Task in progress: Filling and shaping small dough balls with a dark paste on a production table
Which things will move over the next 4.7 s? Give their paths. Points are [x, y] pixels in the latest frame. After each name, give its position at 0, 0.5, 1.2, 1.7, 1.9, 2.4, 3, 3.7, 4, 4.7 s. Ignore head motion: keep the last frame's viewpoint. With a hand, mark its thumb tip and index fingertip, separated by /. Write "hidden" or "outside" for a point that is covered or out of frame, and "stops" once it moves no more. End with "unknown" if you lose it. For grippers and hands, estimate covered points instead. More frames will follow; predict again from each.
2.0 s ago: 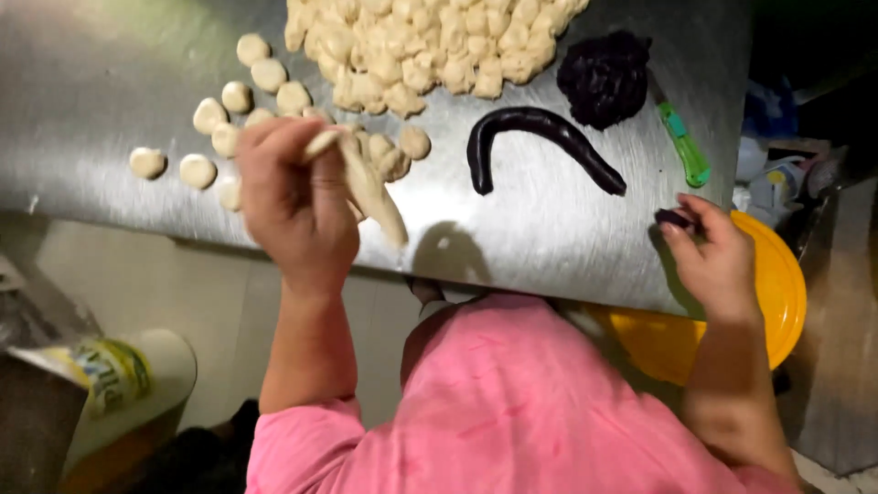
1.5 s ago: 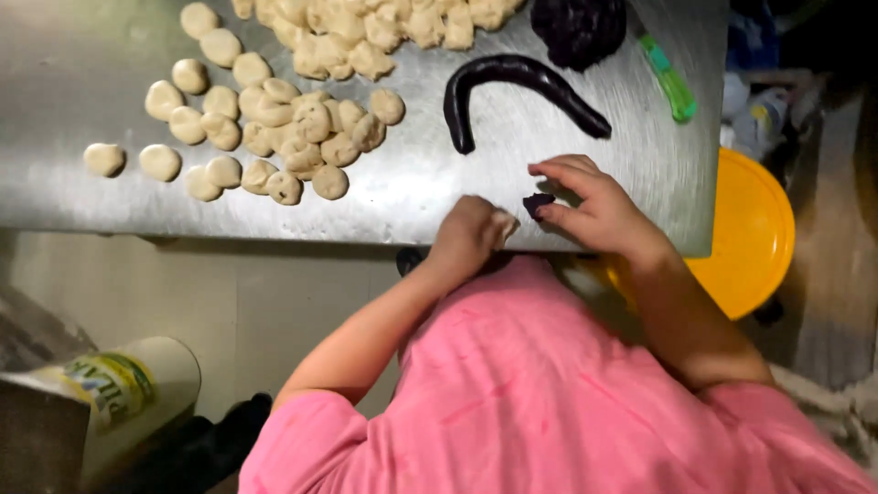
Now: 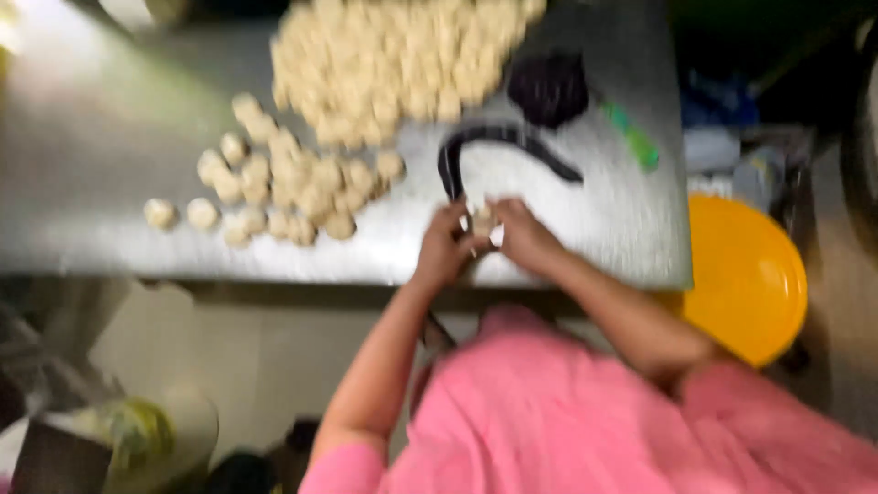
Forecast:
pale dough ball: [481, 222] [481, 229] [473, 239] [487, 245] [407, 237] [369, 239] [322, 242] stops
pale dough ball: hidden hidden hidden hidden hidden hidden [215, 24] [439, 261] [442, 240] [458, 252]
small piece of dark paste: hidden hidden hidden hidden hidden [651, 217] [627, 228] [521, 202] [466, 235] [435, 247]
left hand: [489, 238]/[469, 207] [471, 234]/[470, 226] [453, 230]/[457, 222] [482, 253]/[471, 241] [402, 245]/[395, 230] [311, 150]/[292, 130] [194, 13]/[202, 17] [429, 265]/[426, 262] [416, 244]/[423, 237] [430, 244]/[432, 235]
right hand: [493, 246]/[486, 213] [472, 235]/[471, 225] [456, 234]/[469, 229] [561, 190]/[568, 161] [559, 180]/[562, 160] [638, 213]/[648, 200] [617, 233]/[628, 219] [519, 212]/[519, 168] [468, 239]/[464, 199] [443, 278]/[438, 230]

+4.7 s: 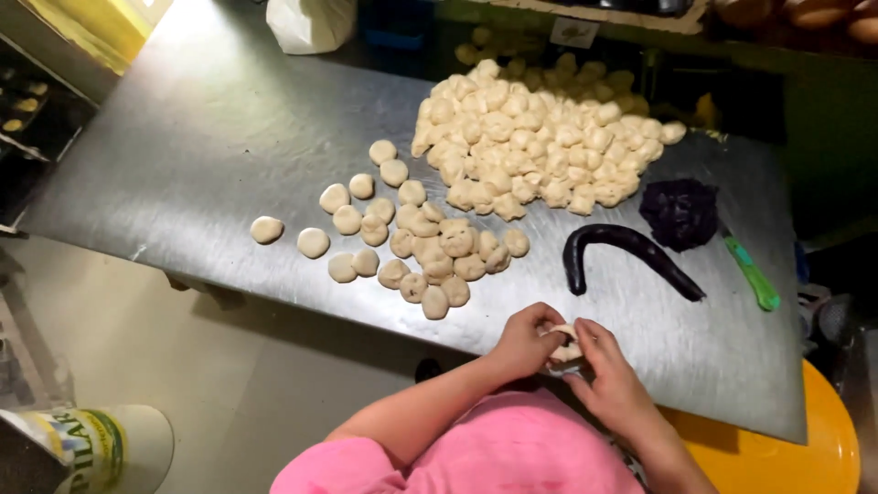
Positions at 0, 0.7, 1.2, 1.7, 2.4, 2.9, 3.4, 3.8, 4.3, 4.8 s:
pale dough ball: [564, 344] [567, 323] [573, 323] [573, 321] [478, 280] stops
small piece of dark paste: hidden hidden hidden hidden [767, 296] [731, 353] [760, 330] [694, 304] [688, 365] [696, 345]
left hand: [561, 335]/[563, 326] [570, 331]/[564, 323] [568, 326]/[577, 305] [579, 319]/[568, 309] [493, 180]/[489, 167] [524, 109]/[521, 109] [562, 112]/[563, 110] [542, 122]/[536, 121] [608, 141]/[603, 134] [598, 242]/[598, 245]
right hand: [568, 373]/[574, 323] [582, 330]/[588, 328] [581, 326]/[592, 312] [680, 298]/[698, 275] [762, 294]/[780, 283] [726, 359]/[744, 344] [757, 337]/[761, 313] [697, 314]/[697, 287] [689, 373]/[698, 354] [693, 356]/[693, 328]

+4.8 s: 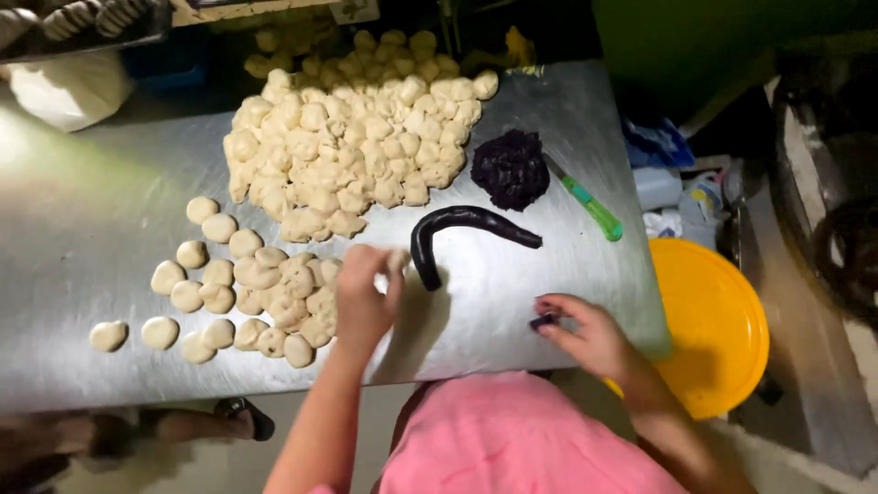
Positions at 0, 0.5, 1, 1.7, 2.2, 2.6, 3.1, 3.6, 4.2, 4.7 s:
pale dough ball: [395, 261] [464, 360] [441, 344] [461, 321] [471, 330] [253, 351] [227, 359] stops
pale dough ball: hidden hidden hidden hidden hidden hidden hidden hidden [271, 195] [425, 318]
small piece of dark paste: [545, 321] [456, 364] [432, 345] hidden hidden hidden hidden hidden hidden hidden
small piece of dark paste: hidden hidden hidden hidden hidden [575, 245] [515, 312] [545, 287] [514, 280] [440, 359]
left hand: [400, 266]/[403, 268] [450, 380]/[463, 350] [428, 349]/[437, 323] [454, 340]/[449, 337] [460, 341]/[452, 337] [249, 367]/[235, 346] [295, 266]/[272, 244] [339, 179]/[334, 175] [273, 204]/[267, 198] [421, 315]/[427, 312]
right hand: [543, 334]/[539, 304] [460, 365]/[451, 351] [443, 368]/[434, 331] [471, 345]/[474, 336] [526, 252]/[524, 229] [558, 247]/[562, 237] [511, 319]/[518, 299] [543, 297]/[540, 278] [511, 290]/[511, 272] [437, 363]/[445, 294]

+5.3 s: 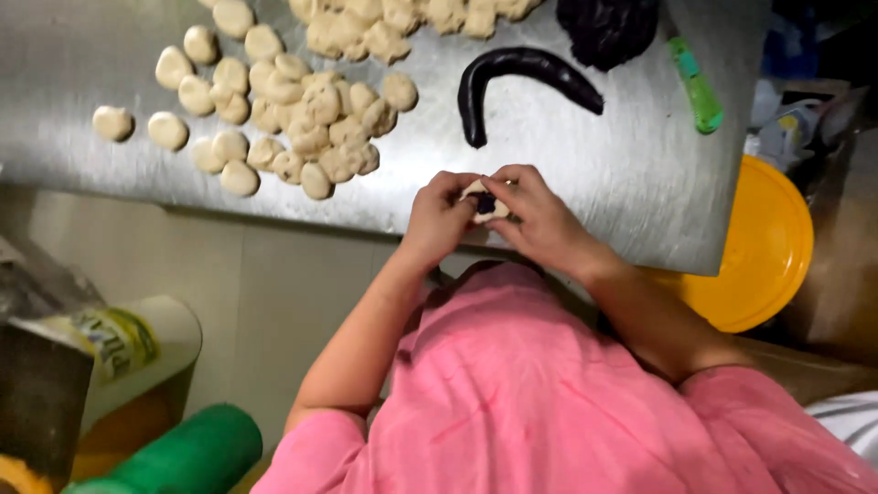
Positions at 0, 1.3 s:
right hand: [489, 220]/[483, 177] [551, 158]/[557, 130]

